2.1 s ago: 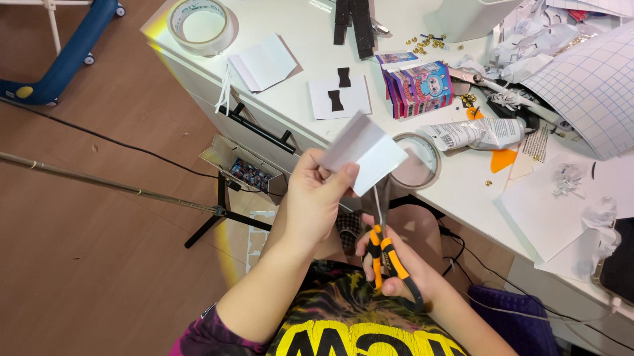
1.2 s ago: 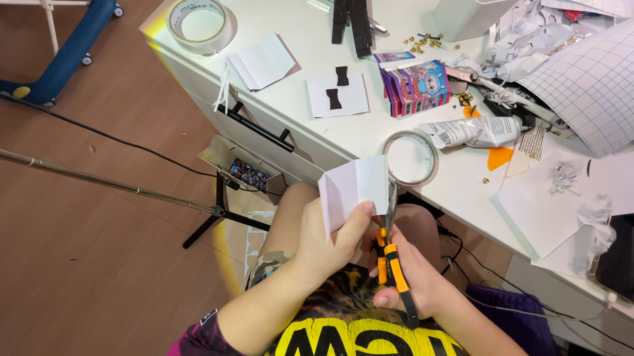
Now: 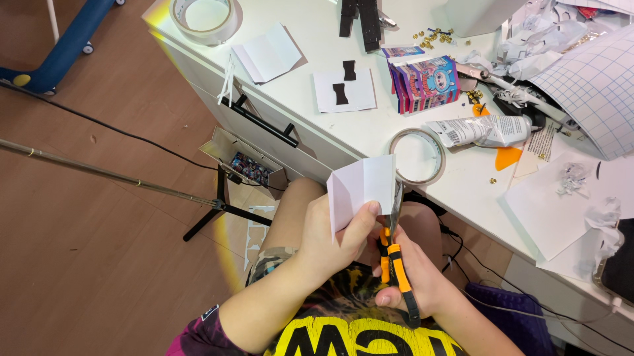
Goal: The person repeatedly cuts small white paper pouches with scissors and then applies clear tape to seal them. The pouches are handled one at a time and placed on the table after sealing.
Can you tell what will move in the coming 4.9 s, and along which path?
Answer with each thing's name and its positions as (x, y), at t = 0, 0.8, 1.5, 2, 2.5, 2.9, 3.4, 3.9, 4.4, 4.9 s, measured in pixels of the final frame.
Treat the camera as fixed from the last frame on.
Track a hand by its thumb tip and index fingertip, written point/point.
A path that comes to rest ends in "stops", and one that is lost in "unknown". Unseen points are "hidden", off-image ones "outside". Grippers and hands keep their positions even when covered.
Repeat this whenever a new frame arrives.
orange and black scissors: (391, 243) (388, 242) (386, 242) (385, 240) (384, 245) (387, 241) (390, 239) (394, 236) (432, 226) (430, 239)
folded paper pouch, white with pink and blue print: (363, 190) (365, 191) (367, 191) (366, 192) (366, 195) (373, 205) (375, 207) (375, 206) (411, 126) (442, 80)
left hand: (374, 206)/(368, 220) (375, 208)/(372, 216) (375, 210)/(362, 221) (376, 209)/(361, 221) (373, 209)/(367, 223) (379, 221)/(374, 230) (381, 224)/(382, 231) (383, 224)/(388, 229) (375, 119)/(383, 115) (404, 63)/(420, 47)
right hand: (381, 296)/(369, 217) (372, 290)/(372, 225) (365, 280)/(376, 220) (366, 277)/(376, 217) (379, 293)/(367, 228) (378, 285)/(378, 217) (375, 279)/(386, 217) (375, 274)/(383, 225) (395, 259)/(413, 209) (389, 270)/(418, 217)

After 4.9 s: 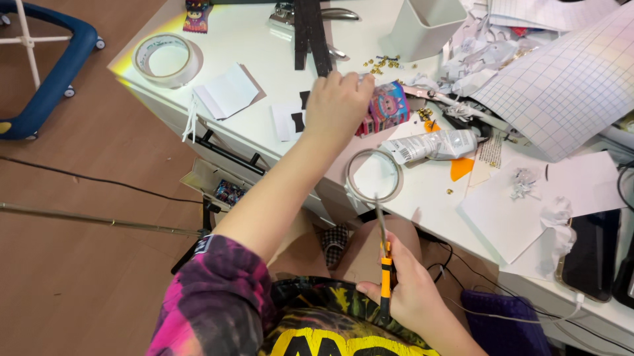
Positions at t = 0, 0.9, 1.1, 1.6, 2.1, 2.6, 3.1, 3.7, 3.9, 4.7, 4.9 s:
orange and black scissors: (385, 255) (340, 268) (338, 265) (330, 270) (337, 269) (336, 266) (446, 203) (460, 170) stops
thin white tape roll: (373, 176) (373, 176) (373, 176) (373, 176) (373, 176) (373, 176) (373, 176) (377, 184) (389, 194) (428, 225) (435, 230)
left hand: (355, 91)/(366, 76) (288, 272)/(288, 279) (285, 263)/(287, 270) (185, 176)/(188, 168) (187, 113)/(193, 110) (201, 127)/(185, 93) (295, 176)/(306, 160) (365, 208)/(372, 206) (348, 199)/(341, 188) (329, 225)/(325, 217) (295, 148)/(290, 158)
right hand: (361, 288)/(385, 233) (347, 292)/(343, 248) (350, 301)/(338, 245) (344, 314)/(332, 252) (349, 316)/(338, 253) (345, 314)/(336, 250) (448, 256)/(462, 196) (467, 207)/(472, 173) (388, 238)/(401, 232) (372, 236)/(378, 230) (380, 237)/(390, 229)

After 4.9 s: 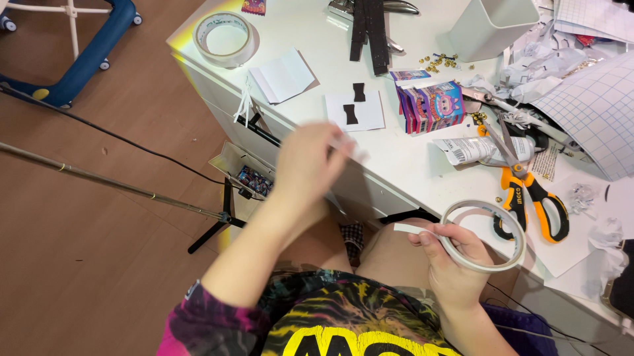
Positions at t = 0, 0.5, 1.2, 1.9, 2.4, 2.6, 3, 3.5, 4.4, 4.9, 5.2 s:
folded paper pouch, white with dark blue print: (282, 76) (283, 68) (406, 201) (419, 250) (417, 253) (417, 255) (418, 255) (416, 255) (415, 257) (408, 257) (405, 238)
thin white tape roll: (482, 235) (477, 243) (497, 228) (492, 236) (491, 239) (491, 242) (489, 239) (487, 239) (486, 243) (480, 247) (513, 248)
left hand: (351, 139)/(342, 148) (297, 84)/(295, 88) (379, 194)/(382, 204) (405, 250)/(410, 238) (395, 244)/(404, 244) (398, 245)/(405, 248) (395, 247)/(403, 249) (395, 251)/(404, 246) (395, 249)/(401, 251) (385, 250)/(381, 261) (373, 247)/(367, 256)
right hand: (425, 237)/(436, 230) (422, 244)/(433, 237) (442, 227)/(459, 220) (433, 239)/(449, 231) (431, 241)/(447, 234) (431, 241)/(446, 235) (434, 245)/(449, 237) (432, 243)/(446, 235) (425, 244)/(439, 239) (415, 248)/(430, 240) (435, 237)/(459, 218)

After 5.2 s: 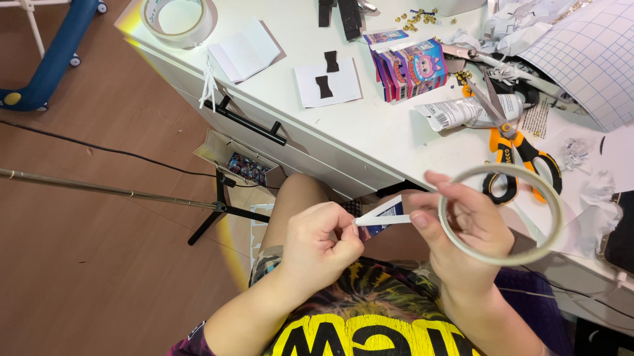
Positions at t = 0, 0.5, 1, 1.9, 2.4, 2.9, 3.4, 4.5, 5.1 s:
folded paper pouch, white with dark blue print: (380, 218) (381, 235) (384, 236) (385, 238) (377, 235) (379, 234) (385, 228) (347, 170) (338, 155)
thin white tape roll: (500, 215) (464, 192) (468, 186) (468, 186) (454, 213) (470, 204) (452, 181) (401, 134) (401, 134)
left hand: (353, 228)/(347, 238) (352, 226)/(350, 237) (353, 225)/(351, 236) (353, 228)/(349, 239) (382, 233)/(375, 228) (363, 226)/(364, 224) (364, 229)/(367, 229) (339, 186)/(325, 169) (332, 178)/(331, 165)
right hand: (416, 212)/(439, 189) (410, 194)/(410, 190) (410, 200)/(417, 192) (405, 202)/(416, 196) (380, 216)/(386, 217) (399, 209)/(411, 204) (402, 192)/(406, 181) (529, 178)/(539, 151) (509, 180)/(547, 146)

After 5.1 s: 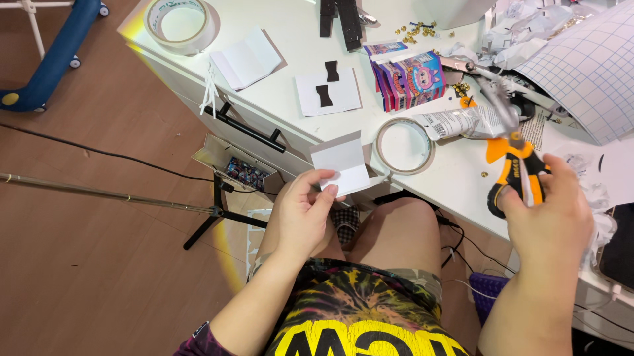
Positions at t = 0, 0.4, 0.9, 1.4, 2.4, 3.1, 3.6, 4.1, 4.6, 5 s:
orange and black scissors: (515, 148) (391, 250) (377, 220) (377, 212) (380, 211) (380, 211) (378, 209) (376, 210) (373, 218) (382, 231)
folded paper pouch, white with dark blue print: (341, 164) (335, 158) (339, 165) (340, 163) (343, 163) (342, 161) (342, 161) (340, 163) (319, 154) (329, 134)
left hand: (335, 187)/(333, 174) (332, 184)/(325, 165) (332, 189)/(327, 166) (331, 188)/(328, 165) (334, 187)/(332, 164) (334, 186)/(331, 164) (333, 185)/(330, 163) (331, 186)/(328, 163) (316, 182)/(310, 161) (315, 171)/(325, 147)
right hand: (509, 192)/(547, 159) (407, 296)/(379, 250) (388, 261)/(372, 210) (385, 254)/(370, 202) (382, 253)/(371, 202) (381, 253)/(369, 203) (378, 251)/(368, 202) (374, 250)/(364, 205) (374, 259)/(370, 206) (385, 272)/(376, 216)

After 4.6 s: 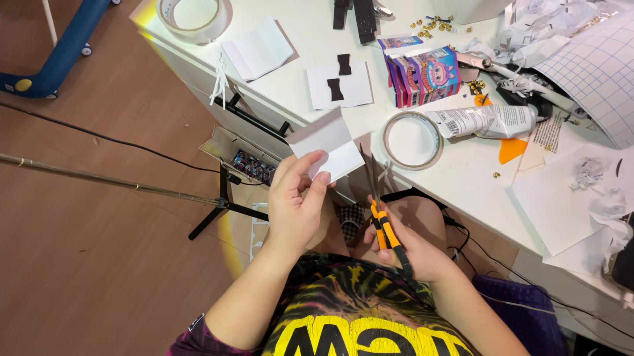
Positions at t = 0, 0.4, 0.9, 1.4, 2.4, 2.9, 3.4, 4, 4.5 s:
orange and black scissors: (378, 213) (386, 226) (371, 240) (375, 235) (366, 240) (366, 239) (366, 236) (368, 233) (369, 231)
folded paper pouch, white with dark blue print: (326, 146) (338, 126) (327, 171) (347, 191) (331, 194) stops
left hand: (322, 174)/(317, 153) (322, 163)/(333, 139) (333, 182)/(294, 145) (355, 205)/(347, 182) (347, 203)/(336, 180) stops
right hand: (378, 254)/(376, 201) (388, 268)/(381, 212) (368, 285)/(357, 227) (378, 289)/(357, 211) (365, 297)/(350, 217) (365, 296)/(349, 215) (358, 288)/(350, 215) (352, 280)/(355, 218) (352, 275)/(357, 218)

